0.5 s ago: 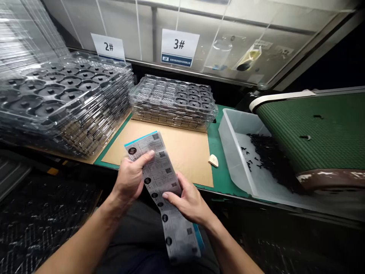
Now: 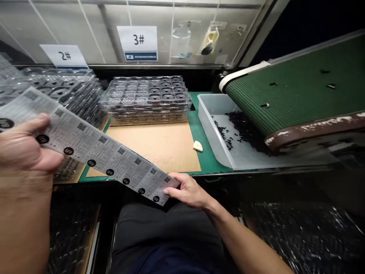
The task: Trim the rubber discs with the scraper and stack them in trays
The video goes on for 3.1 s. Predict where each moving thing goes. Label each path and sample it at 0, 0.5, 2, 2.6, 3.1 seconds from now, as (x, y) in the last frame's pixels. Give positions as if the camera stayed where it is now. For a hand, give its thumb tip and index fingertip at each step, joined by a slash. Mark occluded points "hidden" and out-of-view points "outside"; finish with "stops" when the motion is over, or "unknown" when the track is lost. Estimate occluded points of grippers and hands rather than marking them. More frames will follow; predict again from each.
long label strip with black logos: (94, 148) (113, 146) (151, 135) (145, 165) (146, 154)
right hand: (164, 191)/(162, 189) (177, 175)/(177, 178) (157, 128)/(159, 121) (161, 148)/(157, 154) (172, 138)/(148, 127)

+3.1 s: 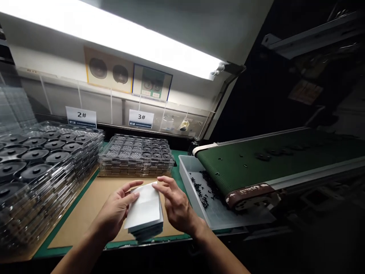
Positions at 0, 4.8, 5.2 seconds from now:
long label strip with black logos: (145, 212) (167, 128) (167, 128)
small white label sheet with Chinese characters: hidden (193, 114) (166, 145)
right hand: (165, 199)/(152, 190) (195, 112)/(194, 114) (168, 138)/(167, 138)

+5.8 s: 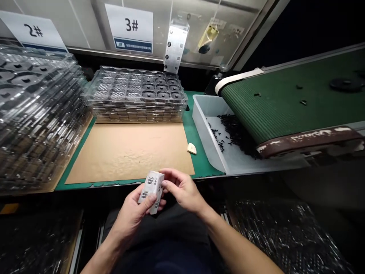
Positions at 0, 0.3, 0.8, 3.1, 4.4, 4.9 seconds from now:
small white label sheet with Chinese characters: (152, 190) (163, 198) (161, 185) (171, 160) stops
left hand: (159, 191)/(160, 184) (161, 195)/(163, 191) (151, 178)/(146, 178) (162, 160)/(155, 149) (161, 159)/(156, 149) unknown
right hand: (161, 182)/(158, 172) (170, 193)/(169, 179) (180, 181)/(178, 175) unknown

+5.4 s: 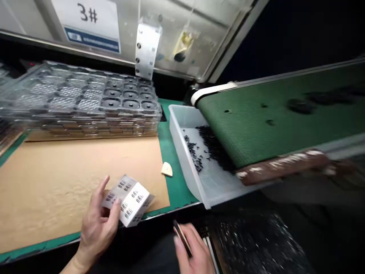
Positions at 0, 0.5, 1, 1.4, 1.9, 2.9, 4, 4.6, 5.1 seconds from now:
small white label sheet with Chinese characters: (129, 201) (98, 220) (152, 190) (161, 189) (164, 195) (162, 199) stops
slim metal utility knife: (182, 238) (151, 170) (177, 187) (193, 212) (183, 191) (179, 190) stops
left hand: (119, 197)/(104, 177) (88, 218)/(90, 178) (150, 182)/(153, 166) (150, 186)/(165, 181) (159, 187)/(173, 183) (157, 191)/(171, 189) stops
right hand: (179, 235)/(174, 226) (146, 174)/(146, 177) (172, 190)/(174, 181) (193, 219)/(190, 205) (184, 197)/(184, 186) (181, 199)/(179, 186) stops

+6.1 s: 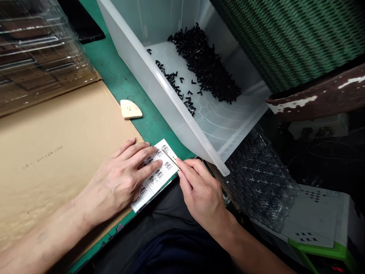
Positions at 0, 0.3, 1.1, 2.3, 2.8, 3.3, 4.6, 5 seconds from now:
small white label sheet with Chinese characters: (155, 174) (155, 174) (155, 174) (157, 171) (163, 165) (158, 160) stops
slim metal utility knife: (173, 161) (174, 162) (180, 172) (199, 190) (175, 165) (171, 160) (170, 160) (179, 160)
left hand: (143, 174)/(162, 163) (143, 172)/(162, 163) (142, 174)/(162, 163) (147, 170)/(164, 157) (159, 157)/(171, 139) (155, 154)/(170, 133) (151, 150)/(169, 136) (152, 146)/(168, 137)
right hand: (183, 172)/(175, 159) (184, 174)/(176, 161) (190, 181)/(182, 168) (211, 200)/(203, 188) (183, 175)/(174, 160) (180, 170)/(171, 157) (179, 168)/(169, 155) (187, 168)/(179, 153)

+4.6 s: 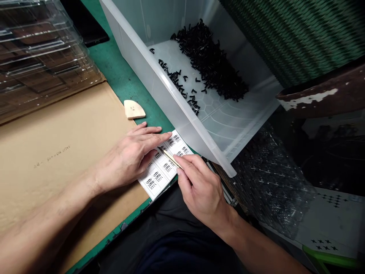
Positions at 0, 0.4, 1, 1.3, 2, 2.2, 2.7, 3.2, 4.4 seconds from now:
slim metal utility knife: (173, 160) (182, 160) (184, 164) (177, 165) (170, 152) (169, 151) (168, 152) (166, 151) (172, 159)
left hand: (154, 150)/(172, 136) (155, 147)/(171, 137) (150, 149)/(169, 137) (153, 151)/(167, 135) (156, 147)/(163, 138) stops
right hand: (182, 168)/(172, 155) (190, 168)/(182, 154) (190, 167)/(181, 154) (184, 170)/(174, 157) (179, 160)/(170, 148) (178, 160)/(169, 148) (178, 160)/(168, 148) (176, 161)/(169, 150) (184, 170)/(177, 158)

